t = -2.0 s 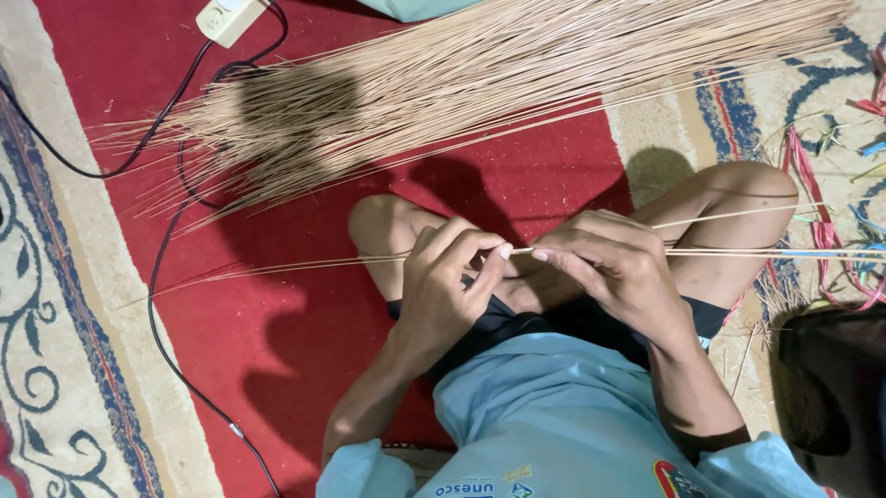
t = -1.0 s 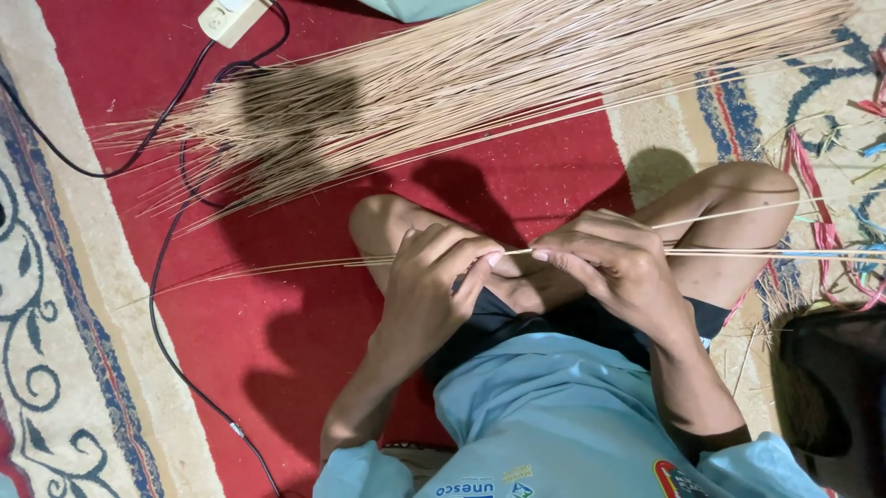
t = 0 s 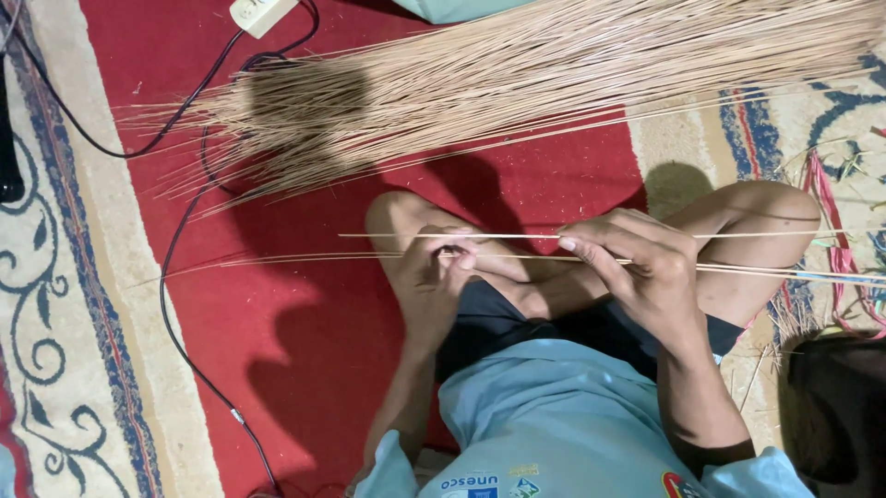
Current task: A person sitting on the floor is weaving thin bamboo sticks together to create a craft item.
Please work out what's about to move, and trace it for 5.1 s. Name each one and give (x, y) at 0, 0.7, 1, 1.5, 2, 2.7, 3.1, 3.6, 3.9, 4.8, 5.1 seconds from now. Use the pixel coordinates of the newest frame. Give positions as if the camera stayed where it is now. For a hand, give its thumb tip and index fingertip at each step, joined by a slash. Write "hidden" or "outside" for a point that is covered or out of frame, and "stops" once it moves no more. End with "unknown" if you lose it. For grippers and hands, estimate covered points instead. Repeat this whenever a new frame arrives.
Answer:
left hand: (469, 249)/(458, 233) (458, 231)/(476, 252) (509, 252)/(507, 232) (525, 250)/(519, 238) (492, 246)/(505, 236) (514, 255)/(514, 255) (504, 257)/(504, 261) (491, 259)/(486, 268) (487, 261)/(479, 268) (498, 250)/(489, 246) (501, 257)/(494, 255)
right hand: (566, 241)/(559, 244) (550, 248)/(542, 253) (552, 247)/(544, 250) (550, 250)/(543, 255) (555, 252)/(549, 256) (553, 255)/(547, 259) (546, 258)/(543, 264) (542, 268)/(532, 266) (541, 270)/(526, 265) (557, 250)/(551, 252) (531, 261)/(527, 253)

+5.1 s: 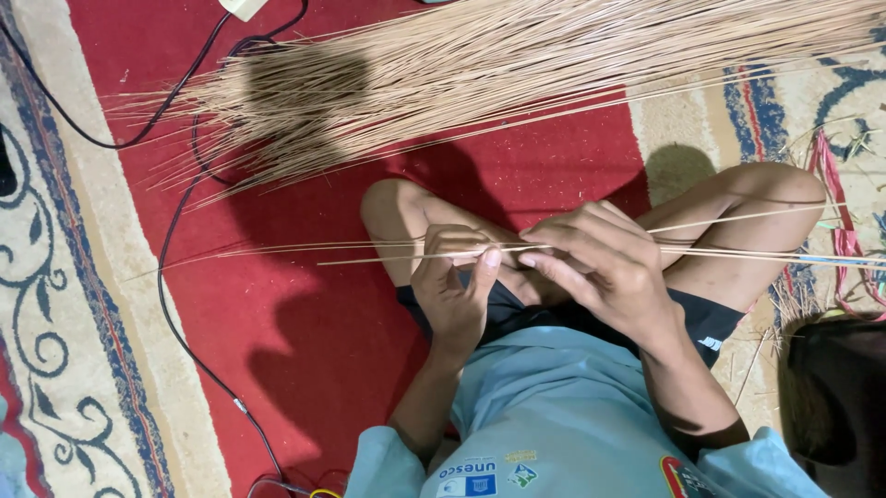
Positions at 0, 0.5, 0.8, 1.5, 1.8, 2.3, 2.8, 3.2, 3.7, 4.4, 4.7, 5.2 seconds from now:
right hand: (527, 252)/(523, 244) (514, 252)/(514, 252) (515, 252)/(515, 254) (512, 256)/(512, 254) (515, 257)/(512, 254) (540, 240)/(542, 242) (533, 249)/(533, 251) (531, 258)/(526, 258) (519, 263)/(525, 259) (506, 233)/(528, 251) (503, 273)/(535, 259) (513, 258)/(521, 253)

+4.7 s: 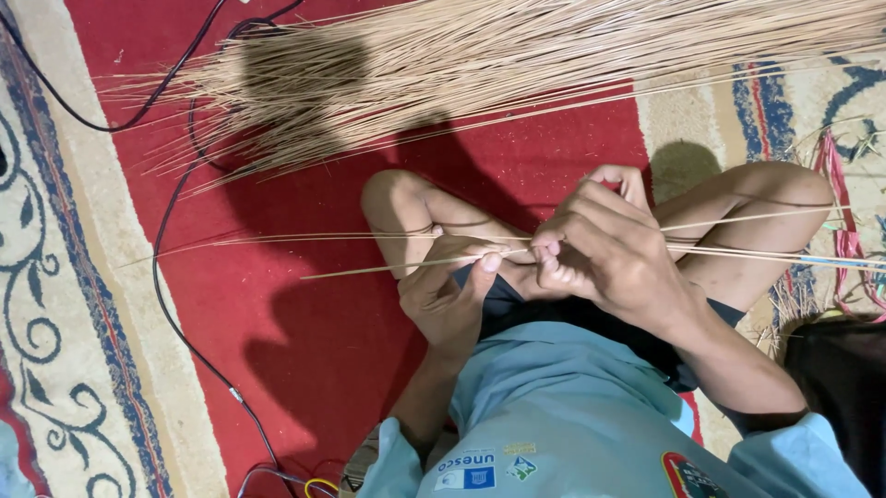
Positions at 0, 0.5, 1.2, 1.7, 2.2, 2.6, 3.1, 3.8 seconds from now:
small bunch of thin bamboo sticks: (518, 246) (515, 246) (512, 245) (511, 246) (522, 247) (525, 243) (538, 243) (535, 237)
left hand: (491, 251)/(489, 249) (496, 245)/(491, 248) (501, 248)/(498, 245) (498, 250)/(496, 246) (495, 253)/(492, 251) (491, 248)/(491, 247) (498, 245)/(500, 239) (490, 236)/(503, 234)
right hand: (510, 268)/(543, 254) (521, 253)/(530, 248) (524, 233)/(546, 255) (527, 229)/(541, 251) (552, 229)/(570, 238) (650, 236)/(648, 242) (642, 235)/(614, 241) (638, 237)/(615, 234)

